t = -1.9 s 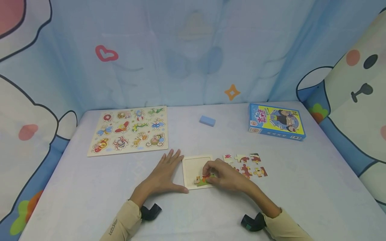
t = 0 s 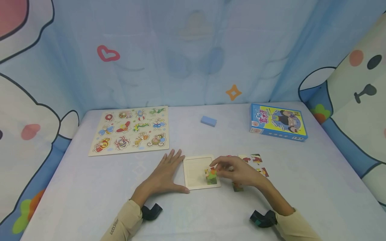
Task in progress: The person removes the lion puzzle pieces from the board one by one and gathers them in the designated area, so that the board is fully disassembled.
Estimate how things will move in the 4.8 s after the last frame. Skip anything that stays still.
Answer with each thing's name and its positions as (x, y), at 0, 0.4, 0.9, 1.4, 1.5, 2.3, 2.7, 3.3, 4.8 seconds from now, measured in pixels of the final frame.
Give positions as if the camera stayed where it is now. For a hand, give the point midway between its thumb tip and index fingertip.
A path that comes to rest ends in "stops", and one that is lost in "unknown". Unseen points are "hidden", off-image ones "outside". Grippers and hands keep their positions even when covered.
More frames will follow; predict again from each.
green and orange puzzle piece: (211, 172) (226, 176) (248, 181) (253, 184) (253, 185) (253, 185) (253, 186) (253, 187) hidden
right hand: (224, 170) (239, 173) (259, 176) (265, 180) (265, 180) (264, 181) (265, 181) (266, 181) (221, 176)

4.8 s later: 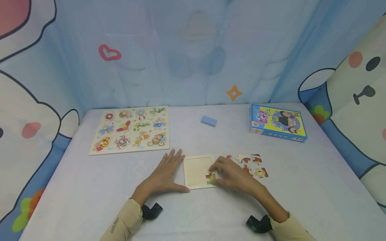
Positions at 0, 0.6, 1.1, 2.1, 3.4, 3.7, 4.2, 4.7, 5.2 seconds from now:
green and brown corner puzzle piece: (211, 178) (211, 178) (210, 178) (209, 178) (210, 177) (215, 173) (235, 174) (256, 178) (269, 184)
right hand: (221, 176) (220, 176) (221, 175) (219, 175) (220, 174) (225, 172) (244, 172) (264, 174) (276, 181)

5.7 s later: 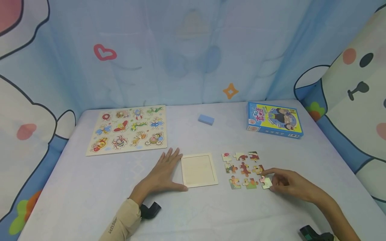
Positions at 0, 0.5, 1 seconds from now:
right hand: (272, 180) (273, 180) (272, 172)

